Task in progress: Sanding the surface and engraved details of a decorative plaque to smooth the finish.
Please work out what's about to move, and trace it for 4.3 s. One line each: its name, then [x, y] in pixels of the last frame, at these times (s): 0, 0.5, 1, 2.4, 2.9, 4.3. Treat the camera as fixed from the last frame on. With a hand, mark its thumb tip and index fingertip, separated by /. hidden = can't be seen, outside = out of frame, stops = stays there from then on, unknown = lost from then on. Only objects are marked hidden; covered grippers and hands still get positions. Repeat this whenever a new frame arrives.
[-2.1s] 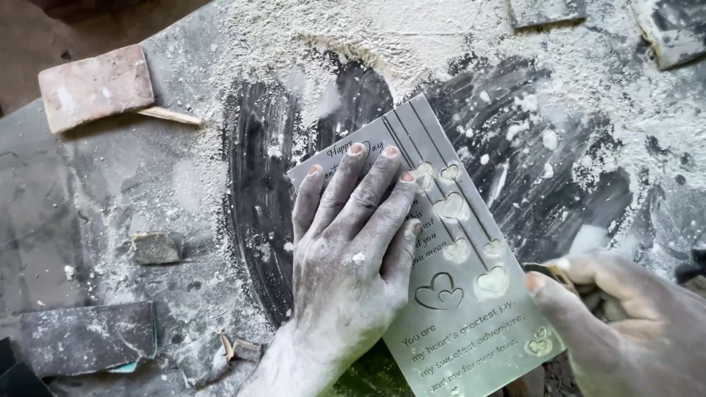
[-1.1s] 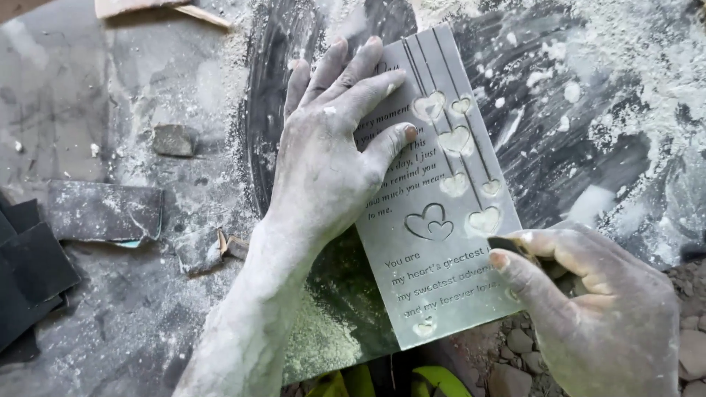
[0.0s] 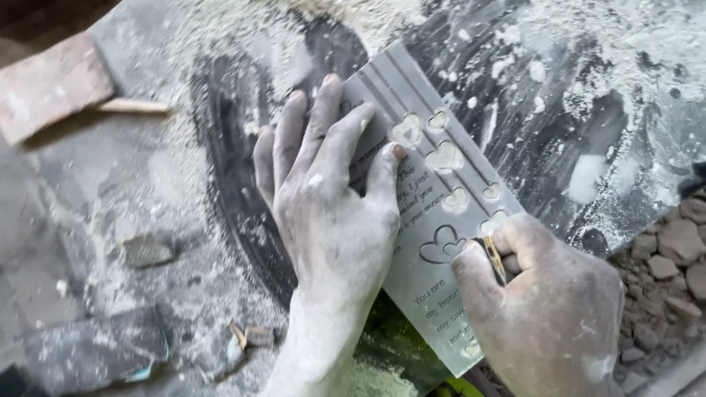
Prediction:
small folded dark sandpaper: [492, 258] [485, 273] [490, 275] [504, 245] [461, 247] hidden
left hand: [396, 148]/[370, 109] [392, 150]/[375, 109] [397, 156]/[380, 115] [394, 151]/[375, 118] [395, 151]/[377, 119] [395, 147]/[374, 124]
right hand: [474, 246]/[487, 257] [478, 256]/[479, 277] [476, 264]/[483, 275] [484, 253]/[482, 232] [467, 259]/[462, 239] [472, 244]/[434, 241]

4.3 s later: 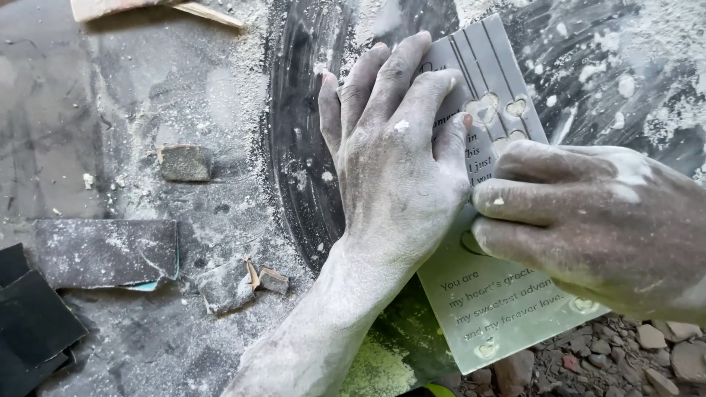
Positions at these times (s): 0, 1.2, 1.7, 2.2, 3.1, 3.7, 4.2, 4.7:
small folded dark sandpaper: hidden hidden [495, 249] [491, 255] [502, 263] [522, 235] hidden hidden
right hand: [512, 239]/[475, 225] [545, 223]/[544, 219] [477, 245]/[482, 236] [478, 251]/[489, 245] [483, 257]/[496, 246] [502, 239]/[503, 218] [493, 246]/[471, 223] [490, 231]/[478, 216]

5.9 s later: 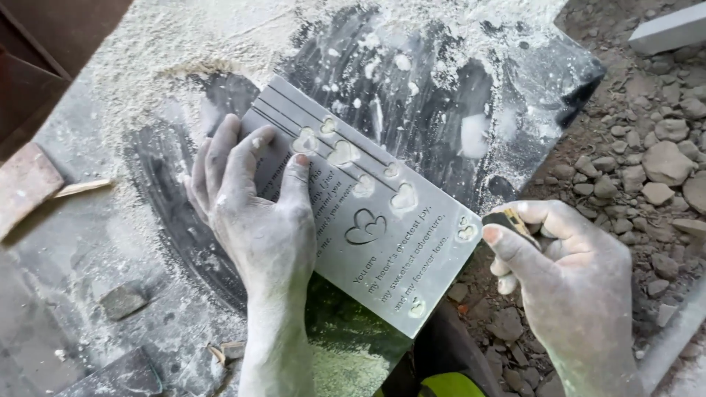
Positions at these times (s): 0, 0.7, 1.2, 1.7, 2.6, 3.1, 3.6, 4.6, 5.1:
small folded dark sandpaper: [509, 225] [524, 223] [496, 221] [483, 255] [498, 241] [494, 241] [499, 228] [500, 228] [468, 228]
right hand: [491, 224]/[496, 220] [505, 229]/[512, 214] [485, 228]/[502, 222] [473, 233]/[478, 241] [470, 235]/[481, 229] [471, 244]/[474, 230] [483, 243]/[479, 231] [483, 232]/[473, 225] [482, 213]/[467, 250]

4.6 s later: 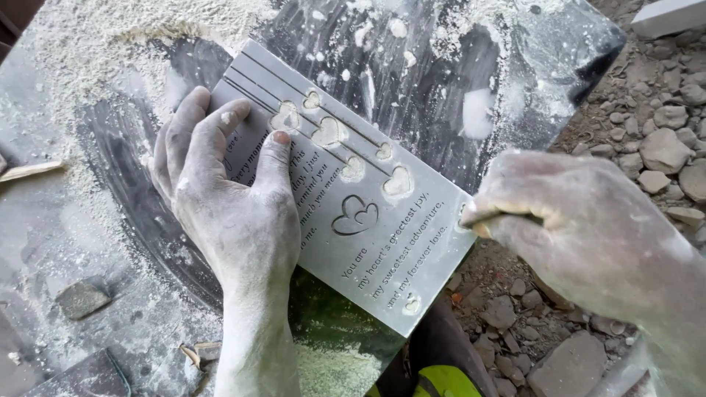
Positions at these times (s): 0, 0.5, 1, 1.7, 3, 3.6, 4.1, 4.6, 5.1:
grey engraved Valentine plaque: [325, 186] [322, 186] [322, 186] [323, 183] [323, 184] [324, 192] [323, 203] [339, 193] [342, 202]
small folded dark sandpaper: [494, 218] [459, 219] [484, 210] [496, 218] [496, 218] [515, 224] [565, 196] [592, 228] [538, 215]
left hand: [281, 134]/[247, 105] [280, 135]/[249, 107] [284, 136]/[252, 110] [287, 131]/[255, 106] [282, 131]/[250, 103] [287, 138]/[255, 107] [314, 161]/[260, 105] [458, 234]/[473, 211] [452, 257]/[461, 244]
right hand: [476, 223]/[465, 215] [475, 201]/[458, 242] [479, 214]/[466, 223] [471, 214]/[488, 215] [469, 221]/[484, 212] [482, 233]/[485, 219] [539, 201]/[544, 203] [560, 239]/[549, 211] [534, 219]/[511, 211]

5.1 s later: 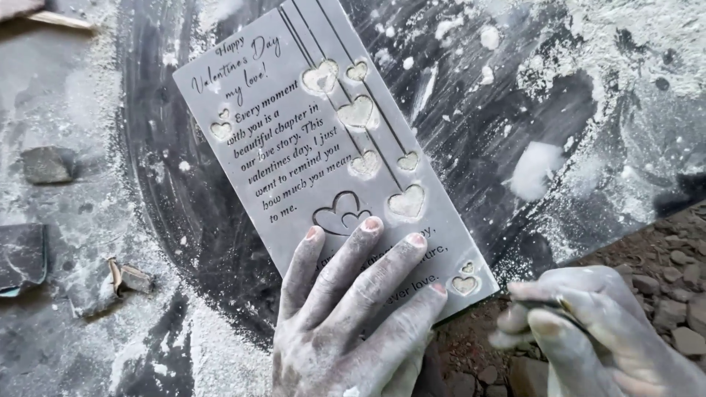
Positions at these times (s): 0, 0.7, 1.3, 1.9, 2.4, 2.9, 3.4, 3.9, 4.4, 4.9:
grey engraved Valentine plaque: [325, 176] [311, 175] [323, 176] [330, 190] [331, 195] [326, 198] [323, 200] [327, 199] [312, 206] [302, 213]
small folded dark sandpaper: [549, 309] [504, 297] [419, 343] [425, 294] [446, 293] [455, 285] [448, 289] [416, 299] [530, 240] [484, 254]
left hand: [422, 305]/[442, 295] [426, 298]/[436, 298] [479, 388]/[440, 310] [444, 300]/[435, 285] [441, 303]/[455, 318] [460, 292]/[463, 300] [458, 289]/[462, 304] [425, 293]/[417, 290] [410, 326]/[390, 292] [344, 317]/[343, 276]
right hand: [542, 311]/[519, 289] [486, 278]/[507, 287] [459, 353]/[425, 354] [451, 173]/[439, 161] [439, 180]/[428, 172] [434, 180]/[427, 177] [436, 187]/[426, 179] [448, 178]/[438, 177] [527, 274]/[494, 247] [477, 271]/[487, 258]

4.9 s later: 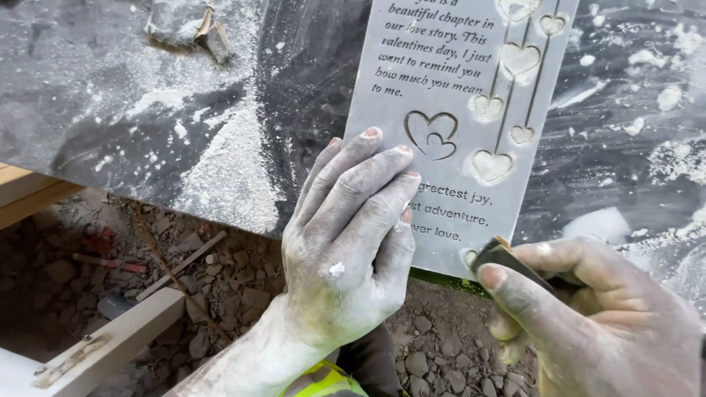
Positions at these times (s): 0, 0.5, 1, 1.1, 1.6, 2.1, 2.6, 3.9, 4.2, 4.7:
grey engraved Valentine plaque: [455, 94] [454, 96] [456, 96] [455, 96] [453, 104] [455, 99] [452, 96] [457, 91] [455, 89] [454, 79]
small folded dark sandpaper: [507, 262] [498, 259] [510, 250] [517, 255] [486, 253] [494, 256] [520, 240] [498, 273] [500, 275] [497, 280]
left hand: [395, 208]/[415, 179] [396, 209]/[417, 183] [394, 210]/[419, 185] [397, 208]/[419, 183] [394, 211]/[420, 188] [395, 201]/[422, 185] [394, 201]/[418, 185] [402, 207]/[421, 183] [397, 204]/[421, 182] [407, 195]/[422, 182]
right hand: [491, 270]/[505, 268] [488, 260]/[502, 261] [519, 271]/[502, 259] [524, 261]/[504, 255] [516, 259]/[477, 236] [505, 259]/[492, 250] [529, 262]/[516, 248] [510, 256]/[511, 260] [514, 264]/[520, 261] [498, 301]/[527, 279]

